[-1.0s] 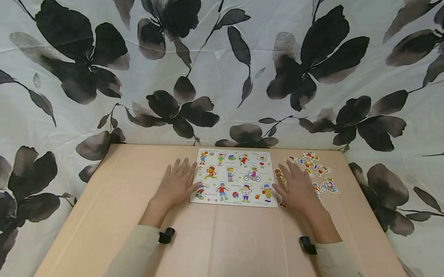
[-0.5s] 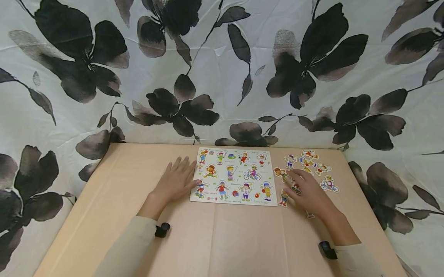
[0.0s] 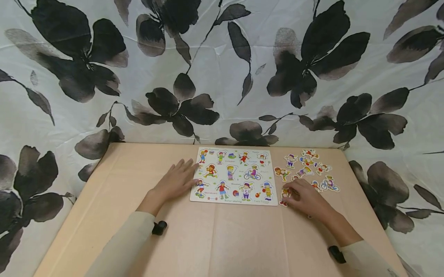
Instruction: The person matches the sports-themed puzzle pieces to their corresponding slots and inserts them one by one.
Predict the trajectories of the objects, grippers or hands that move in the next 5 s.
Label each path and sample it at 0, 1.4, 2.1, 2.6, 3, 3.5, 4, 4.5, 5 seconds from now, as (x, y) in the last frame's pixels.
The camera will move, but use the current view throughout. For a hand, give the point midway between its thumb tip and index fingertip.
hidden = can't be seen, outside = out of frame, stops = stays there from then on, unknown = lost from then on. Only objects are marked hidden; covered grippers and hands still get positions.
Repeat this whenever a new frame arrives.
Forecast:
basketball player puzzle piece: (285, 197) (268, 190) (232, 170) (217, 161) (204, 156) stops
right hand: (283, 196) (267, 181) (232, 165) (215, 158) (202, 155) (200, 156) (201, 154) (220, 151) (251, 160)

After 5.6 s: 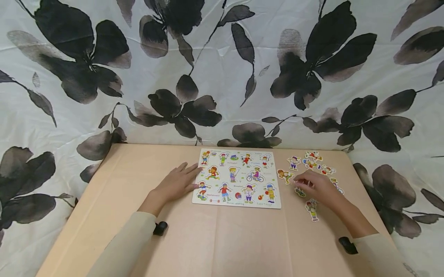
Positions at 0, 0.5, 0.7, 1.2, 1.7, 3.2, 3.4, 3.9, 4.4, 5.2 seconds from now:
green-shirted child puzzle piece: (312, 210) (312, 212) (313, 211) (311, 208) (290, 190) (229, 160) (224, 160) stops
right hand: (295, 185) (309, 209) (310, 212) (310, 209) (290, 191) (226, 158) (222, 159) (220, 160) (221, 159) (253, 159)

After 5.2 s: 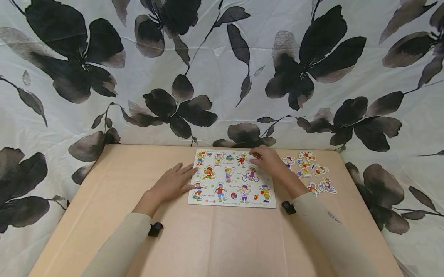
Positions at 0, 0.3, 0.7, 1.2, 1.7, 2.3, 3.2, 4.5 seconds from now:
red-shirted footballer puzzle piece: (307, 155) (307, 155) (307, 155) (307, 155) (307, 155) (307, 155) (306, 154) (253, 157)
right hand: (248, 158) (264, 161) (285, 163) (300, 165) (314, 164) (313, 158) (310, 154) (254, 155)

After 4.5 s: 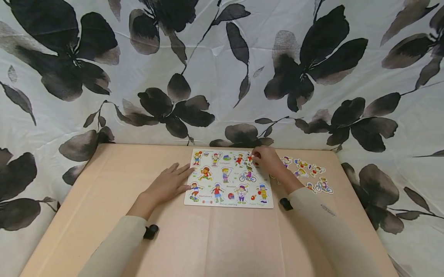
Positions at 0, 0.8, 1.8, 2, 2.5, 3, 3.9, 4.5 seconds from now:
red-shirted footballer puzzle piece: (250, 159) (239, 162) stops
right hand: (251, 157) (237, 160) (249, 157) (261, 157) (287, 162) (316, 165) (318, 174) (319, 171)

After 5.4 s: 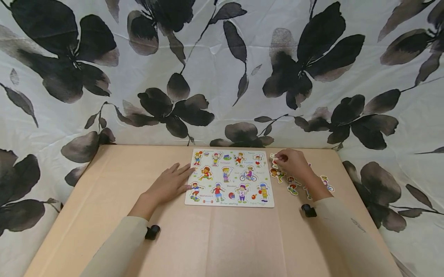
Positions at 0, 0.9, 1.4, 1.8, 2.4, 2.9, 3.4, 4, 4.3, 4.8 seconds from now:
table tennis player puzzle piece: (275, 161) (259, 160) stops
orange-clad runner puzzle piece: (277, 175) (277, 175) (277, 175) (277, 175) (277, 175) (277, 175) (277, 174) (266, 173) (251, 172) (227, 172)
right hand: (276, 160) (257, 159) (257, 160) (256, 160) (273, 159) (278, 172) (278, 175) (269, 174) (254, 173) (227, 172)

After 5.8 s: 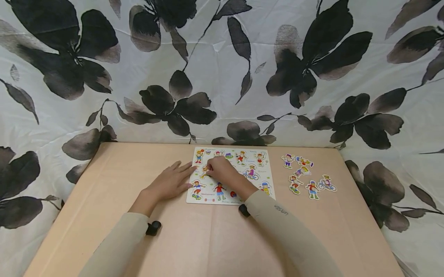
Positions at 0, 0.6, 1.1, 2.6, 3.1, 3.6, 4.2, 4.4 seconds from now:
purple-clad child puzzle piece: (303, 171) (303, 171) (303, 171) (301, 171) (296, 170) (273, 165) (240, 169) (233, 170)
right hand: (206, 173) (209, 168) (232, 164) (301, 173) (298, 170) (274, 164) (238, 168) (230, 170)

